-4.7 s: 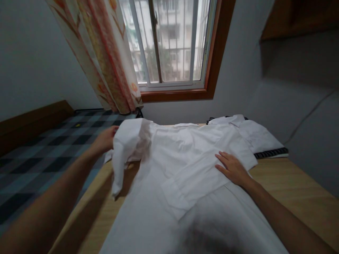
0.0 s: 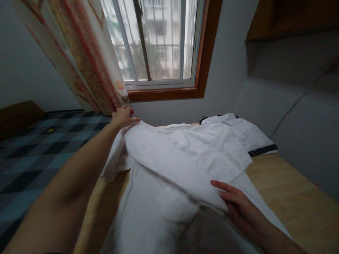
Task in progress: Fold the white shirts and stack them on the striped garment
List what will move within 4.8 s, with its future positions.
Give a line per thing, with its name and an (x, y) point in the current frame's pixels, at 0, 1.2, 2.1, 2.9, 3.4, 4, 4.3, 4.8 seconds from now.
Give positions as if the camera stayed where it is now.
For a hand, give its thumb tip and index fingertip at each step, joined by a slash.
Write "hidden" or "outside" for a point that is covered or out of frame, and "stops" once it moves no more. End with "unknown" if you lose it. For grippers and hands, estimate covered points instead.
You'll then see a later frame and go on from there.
white long-sleeved button-up shirt: (183, 180) (182, 188) (183, 186) (182, 188) (181, 185) (183, 180) (181, 178) (181, 183)
left hand: (140, 119)/(136, 114) (121, 142)/(118, 135) (115, 154)/(111, 158) unknown
right hand: (216, 192)/(210, 184) (229, 186)/(220, 173) (238, 192)/(226, 177) (230, 209)/(219, 193) (224, 217)/(215, 207) (161, 191)/(161, 169) (175, 209)/(170, 183) outside/(192, 210)

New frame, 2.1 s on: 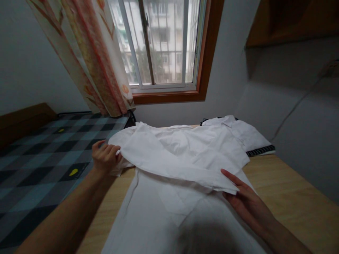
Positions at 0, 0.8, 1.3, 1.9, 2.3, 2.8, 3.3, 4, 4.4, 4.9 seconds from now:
white long-sleeved button-up shirt: (183, 180) (182, 182) (181, 180) (183, 177) (181, 175) (181, 179) (186, 183) (186, 183) (193, 184) (208, 192)
right hand: (231, 183)/(222, 172) (224, 199)/(216, 187) (220, 208)/(212, 201) (163, 186)/(163, 166) (176, 201)/(172, 178) (205, 243)/(191, 203) outside/(113, 253) outside outside outside

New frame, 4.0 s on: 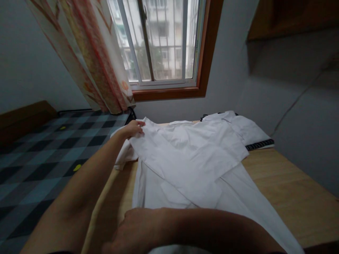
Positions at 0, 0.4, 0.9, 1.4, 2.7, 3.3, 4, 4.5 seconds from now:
white long-sleeved button-up shirt: (186, 175) (193, 176) (208, 183) (207, 184) (197, 171) (198, 166) (196, 172) (196, 174)
left hand: (143, 133)/(145, 125) (152, 124)/(156, 118) (185, 135)/(185, 131) (187, 138)/(190, 134) (167, 239)/(186, 213) (173, 223)/(181, 211) (170, 233)/(187, 213) (172, 252)/(189, 245)
right hand: outside outside outside outside (160, 145)/(164, 134) (157, 133)/(161, 128) (154, 165)/(162, 147) (154, 152)/(162, 139)

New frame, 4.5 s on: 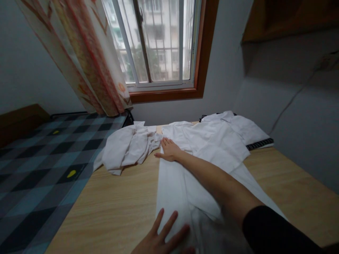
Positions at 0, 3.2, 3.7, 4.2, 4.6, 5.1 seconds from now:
white long-sleeved button-up shirt: (197, 176) (187, 181) (185, 180) (182, 175) (183, 174) (183, 169)
left hand: outside (175, 148)/(176, 145) (172, 148)/(174, 144) (171, 149)/(172, 143) (188, 157)/(186, 145) (190, 157)/(186, 145)

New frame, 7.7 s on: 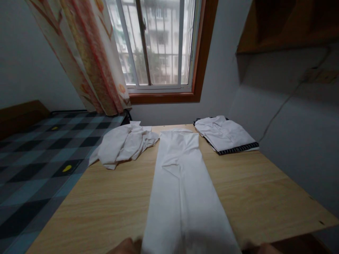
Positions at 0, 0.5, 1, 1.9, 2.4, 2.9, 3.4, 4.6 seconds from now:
white long-sleeved button-up shirt: (185, 180) (193, 186) (192, 179) (185, 171) (185, 161) (182, 162) (184, 164) (185, 165)

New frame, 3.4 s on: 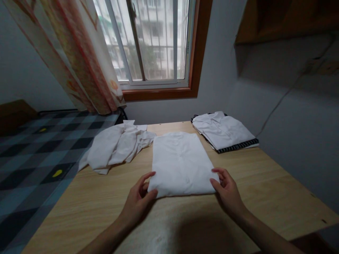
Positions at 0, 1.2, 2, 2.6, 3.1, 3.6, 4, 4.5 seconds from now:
white long-sleeved button-up shirt: (181, 166) (182, 167) (181, 168) (182, 169) (183, 170) (184, 168) (181, 168) (184, 126)
left hand: (159, 188)/(156, 173) (187, 179)/(189, 163) (169, 166)/(168, 159) (174, 147)/(170, 140) (171, 145)/(163, 139) (192, 206)/(193, 178) (180, 193)/(192, 178) (173, 113)/(178, 107)
right hand: (210, 178)/(212, 171) (176, 165)/(180, 150) (198, 187)/(198, 171) (176, 145)/(181, 138) (193, 151)/(199, 141) (209, 162)/(207, 156) (205, 165)/(201, 157) (198, 151)/(175, 150)

